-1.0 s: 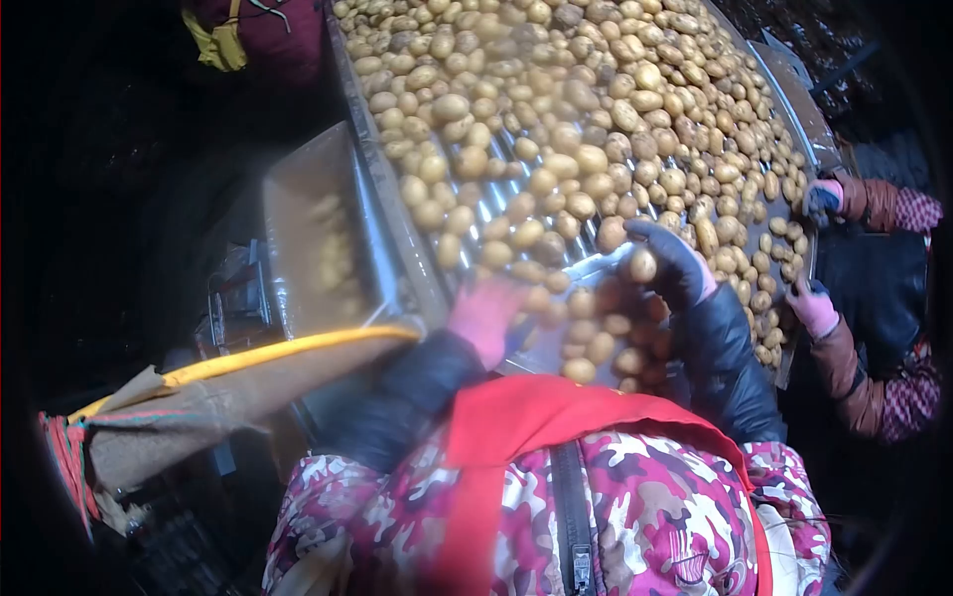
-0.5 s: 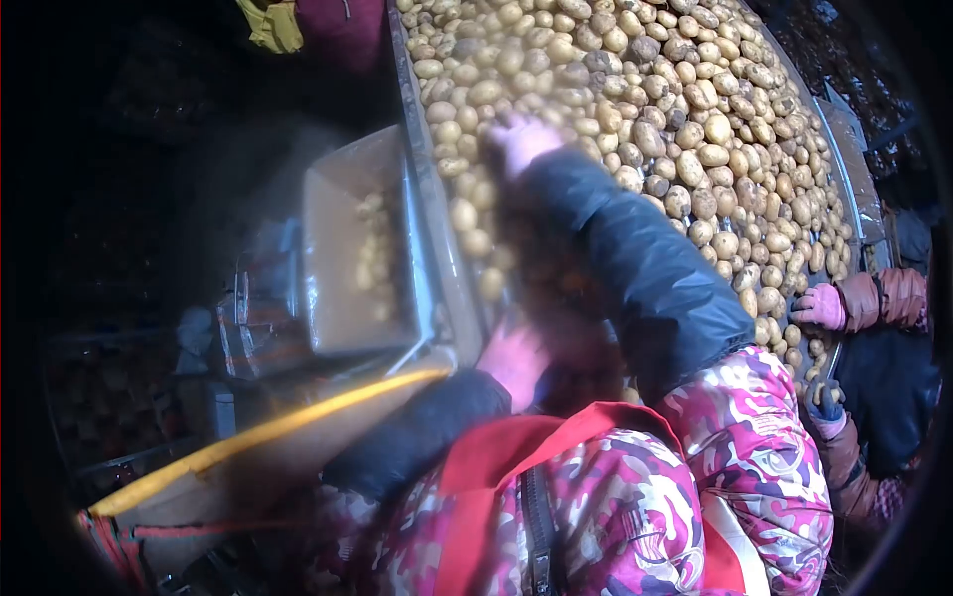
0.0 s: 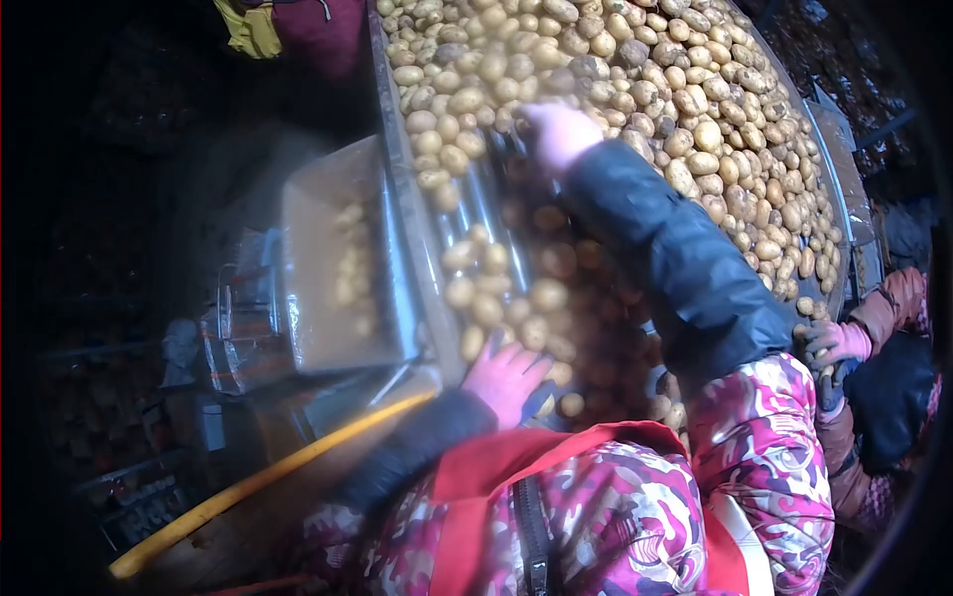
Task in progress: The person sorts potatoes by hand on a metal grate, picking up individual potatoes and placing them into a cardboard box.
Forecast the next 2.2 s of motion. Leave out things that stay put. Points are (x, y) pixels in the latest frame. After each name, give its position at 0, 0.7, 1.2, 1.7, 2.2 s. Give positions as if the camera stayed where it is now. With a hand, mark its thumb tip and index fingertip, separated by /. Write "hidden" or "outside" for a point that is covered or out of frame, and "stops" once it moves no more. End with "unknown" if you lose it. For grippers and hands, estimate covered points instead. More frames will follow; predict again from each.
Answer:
right hand: (528, 159)/(521, 131) (606, 274)/(584, 235) (635, 138)/(638, 117) (615, 158)/(618, 144) (588, 158)/(595, 137)

